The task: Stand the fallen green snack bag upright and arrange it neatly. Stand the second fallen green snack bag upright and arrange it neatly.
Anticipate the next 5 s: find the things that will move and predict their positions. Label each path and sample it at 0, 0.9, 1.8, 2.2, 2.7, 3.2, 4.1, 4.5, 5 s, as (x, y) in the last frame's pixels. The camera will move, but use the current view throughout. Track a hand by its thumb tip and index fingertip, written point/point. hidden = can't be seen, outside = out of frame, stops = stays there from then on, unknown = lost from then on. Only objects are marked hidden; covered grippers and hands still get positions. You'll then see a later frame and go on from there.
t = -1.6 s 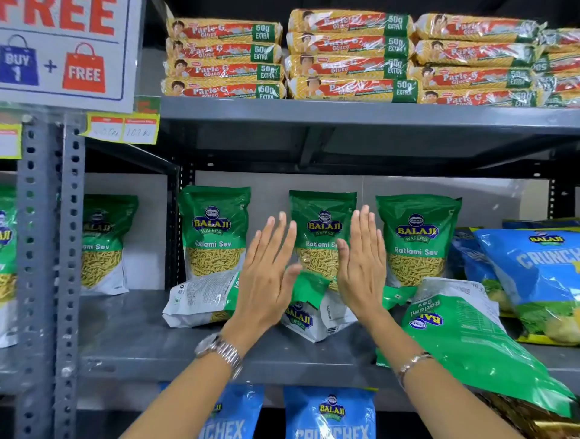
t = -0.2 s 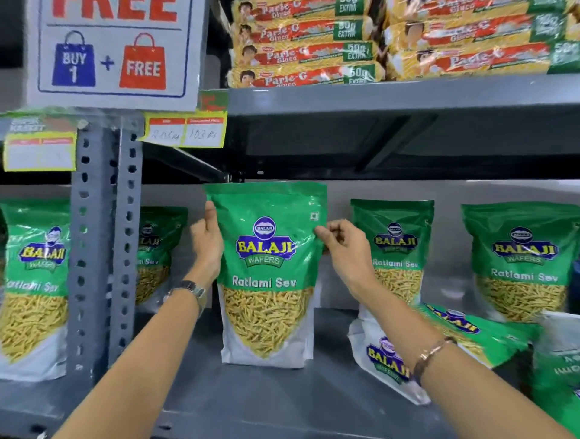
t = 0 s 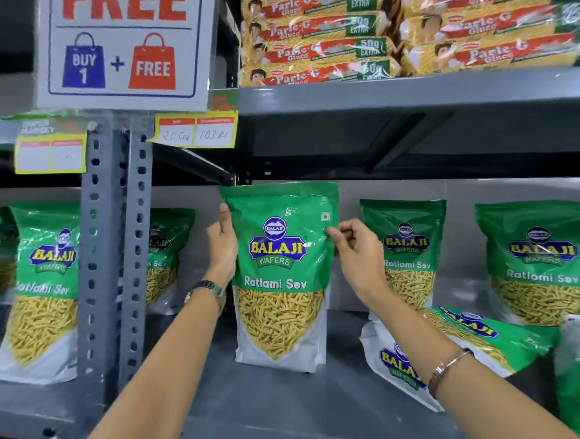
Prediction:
green Balaji Ratlami Sev bag: (280, 275) (281, 274) (273, 284) (264, 285) stops
green Balaji Ratlami Sev bag: (467, 346) (467, 346) (467, 346) (467, 346) (458, 357) (441, 288) (433, 286) (435, 283) (443, 288)
left hand: (223, 203)/(233, 230) (258, 281)/(251, 288) (256, 346)/(226, 308) (465, 300)/(413, 260) (415, 323)/(397, 337) (427, 360)/(378, 313) (362, 198)/(361, 203) (378, 219)/(387, 237) (445, 305)/(404, 299)
right hand: (330, 226)/(332, 231) (281, 324)/(293, 300) (287, 357)/(310, 315) (453, 312)/(505, 301) (447, 332)/(494, 317) (460, 336)/(505, 243) (492, 288)/(487, 276) (481, 286)/(477, 283) (472, 323)/(483, 305)

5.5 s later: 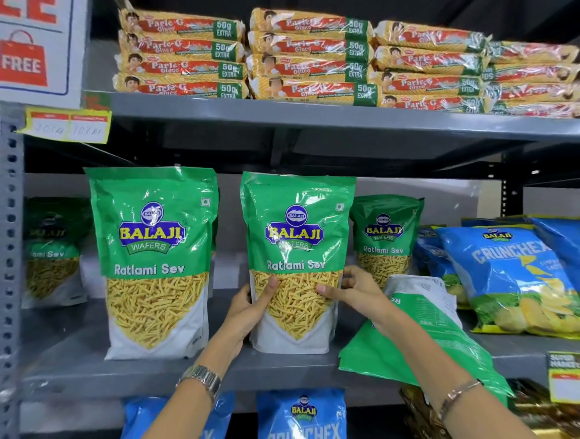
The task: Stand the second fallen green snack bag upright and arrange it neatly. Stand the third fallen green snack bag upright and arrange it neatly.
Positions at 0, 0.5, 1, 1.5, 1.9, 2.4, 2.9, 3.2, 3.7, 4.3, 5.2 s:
green Balaji Ratlami Sev bag: (428, 335) (428, 335) (428, 335) (432, 260) (414, 267) (412, 265) (416, 262) (420, 262) (419, 263) (427, 260) (428, 263)
left hand: (279, 279)/(274, 279) (278, 280)/(276, 282) (322, 296)/(297, 258) (409, 277)/(371, 247) (421, 277)/(398, 266) (426, 302)/(394, 268) (424, 312)/(383, 290) (426, 322)/(383, 293) (426, 329)/(386, 288) (446, 328)/(387, 275) (299, 331)/(278, 295)
right hand: (314, 288)/(331, 275) (317, 290)/(332, 277) (376, 406)/(378, 358) (423, 188)/(432, 189) (428, 195)/(449, 182) (454, 236)/(452, 242) (452, 288)/(432, 271) (444, 312)/(434, 283) (432, 332)/(432, 290) (453, 310)/(465, 280) (310, 332)/(323, 300)

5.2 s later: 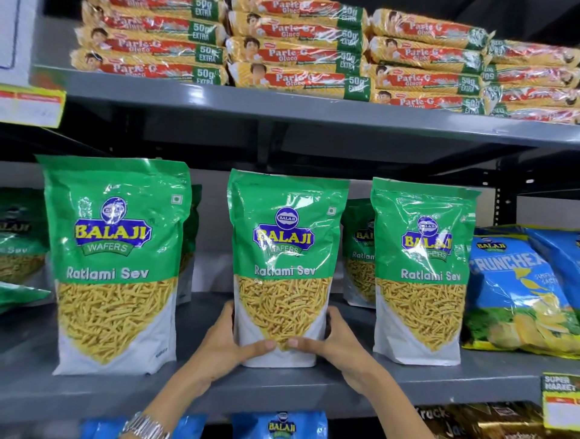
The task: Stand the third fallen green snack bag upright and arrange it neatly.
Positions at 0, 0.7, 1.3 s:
green Balaji Ratlami Sev bag: (116, 266) (116, 266) (134, 265)
left hand: (276, 346)/(256, 304) (144, 346)/(71, 302) (141, 350)/(88, 298)
right hand: (288, 347)/(305, 310) (151, 342)/(192, 295) (155, 333)/(166, 313)

